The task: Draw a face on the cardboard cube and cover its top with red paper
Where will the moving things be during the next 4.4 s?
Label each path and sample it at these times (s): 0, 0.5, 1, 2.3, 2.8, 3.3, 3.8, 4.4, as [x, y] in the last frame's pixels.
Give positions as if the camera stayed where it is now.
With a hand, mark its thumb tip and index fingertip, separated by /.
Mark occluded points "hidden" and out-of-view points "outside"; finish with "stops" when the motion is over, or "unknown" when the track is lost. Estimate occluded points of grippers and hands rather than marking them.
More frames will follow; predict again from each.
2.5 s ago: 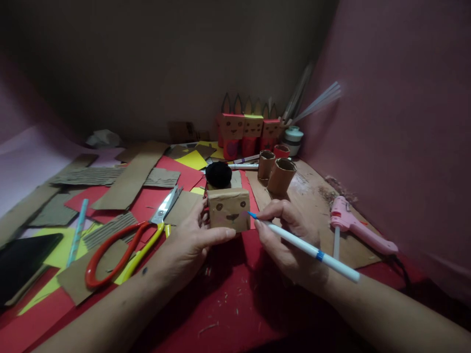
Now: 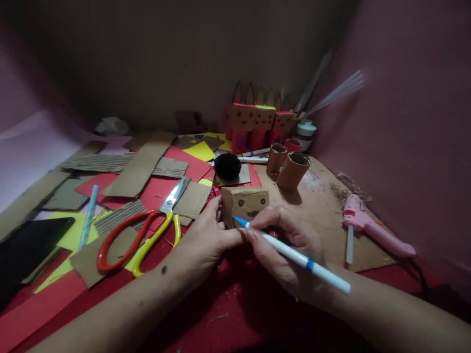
white and blue marker: [291, 254] [298, 253] [297, 252] [293, 197] [294, 199] [291, 199] [277, 203] [305, 214]
small white marker cap: hidden hidden hidden hidden hidden [209, 221] [210, 219] [223, 201]
left hand: [254, 237]/[245, 197] [255, 237]/[244, 199] [255, 236]/[245, 199] [252, 234]/[245, 189] [233, 198]/[223, 198] [195, 173]/[193, 178] [217, 220]/[208, 217] [233, 202]/[229, 203]
right hand: [249, 235]/[256, 237] [252, 232]/[260, 236] [255, 230]/[260, 236] [266, 195]/[269, 183] [265, 196]/[275, 182] [261, 198]/[270, 186] [254, 220]/[260, 191] [286, 206]/[278, 200]

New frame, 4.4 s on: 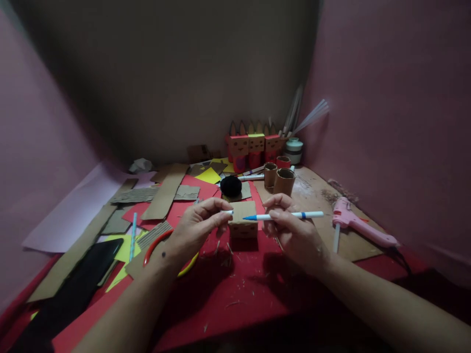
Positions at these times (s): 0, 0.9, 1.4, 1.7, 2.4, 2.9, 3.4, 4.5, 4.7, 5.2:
white and blue marker: [284, 216] [281, 225] [294, 204] [284, 209] [285, 215] stops
small white marker cap: [227, 213] [247, 228] [275, 186] [274, 195] [274, 199] stops
red and yellow scissors: [168, 245] [168, 245] [168, 245] [168, 245] [168, 245] [168, 245] [168, 245] [168, 245] [168, 245] [145, 225]
long cardboard strip: [166, 191] [166, 191] [166, 191] [166, 191] [166, 191] [166, 191] [166, 191] [142, 182] [142, 192] [142, 192]
left hand: [234, 213]/[232, 214] [245, 228]/[243, 233] [215, 195]/[214, 200] [219, 197]/[217, 203] [241, 239]/[237, 200] [237, 241]/[237, 200] [165, 194]/[161, 186] [177, 196]/[173, 188] [182, 205]/[176, 200] [148, 231]/[148, 220]
right hand: [269, 211]/[265, 209] [259, 226]/[262, 228] [283, 220]/[274, 199] [289, 230]/[277, 212] [252, 234]/[245, 199] [259, 234]/[249, 198] [266, 220]/[264, 190] [261, 236]/[250, 235] [264, 235]/[252, 234] [264, 237]/[255, 238]

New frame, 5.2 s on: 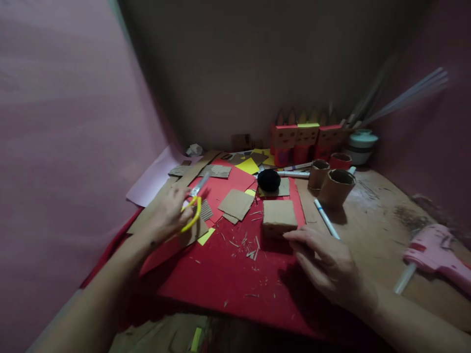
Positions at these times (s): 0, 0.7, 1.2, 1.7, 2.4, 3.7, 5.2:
red and yellow scissors: [191, 201] [177, 197] stops
partly peeled corrugated cardboard piece: [196, 221] [198, 220] [148, 292] [144, 277] hidden [241, 200] [241, 200]
large red paper sheet: [222, 188] [222, 188] [222, 188] [222, 188] [222, 188] [222, 188] [195, 160]
left hand: [194, 204]/[195, 195] [209, 221]/[207, 205] [172, 254]/[181, 246] [163, 246]/[164, 253] unknown
right hand: [298, 243]/[287, 241] [295, 244]/[284, 242] [295, 245]/[284, 244] [295, 245]/[284, 243] [295, 248]/[283, 248] [294, 246]/[281, 248] [291, 249]/[278, 247]

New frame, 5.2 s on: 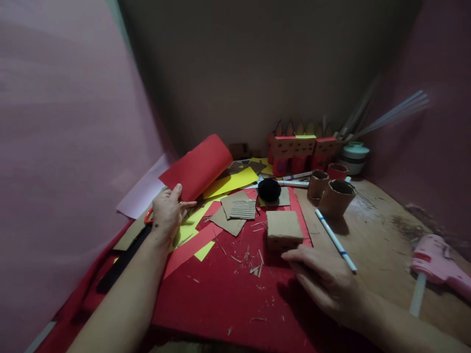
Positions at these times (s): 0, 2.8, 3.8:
large red paper sheet: [197, 170] [229, 187] [229, 187]
left hand: [180, 183]/[182, 192] [227, 192]/[225, 184] [220, 199]/[218, 195]
right hand: [299, 264]/[284, 262] [285, 263]/[276, 266] [287, 270]/[275, 270]

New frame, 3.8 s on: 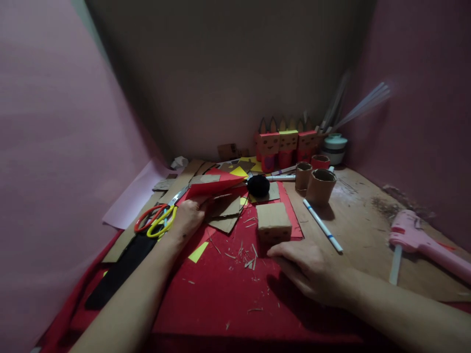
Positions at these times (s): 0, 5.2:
large red paper sheet: [215, 184] [174, 168]
left hand: [212, 200]/[210, 196] [183, 197]/[174, 174]
right hand: [278, 259]/[268, 261] [217, 164]/[223, 172]

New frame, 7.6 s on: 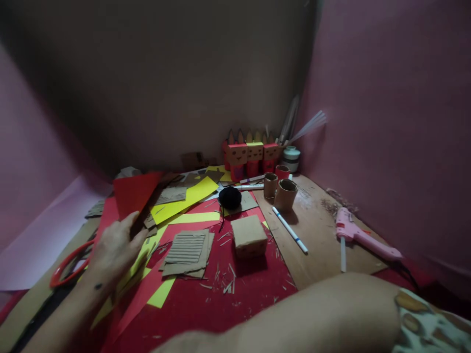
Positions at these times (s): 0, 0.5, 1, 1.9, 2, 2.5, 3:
large red paper sheet: [131, 199] hidden hidden [130, 207] [131, 208] [132, 209] [135, 210]
red paper strip: [254, 212] [254, 212] [251, 210] [238, 198] [173, 316] outside outside

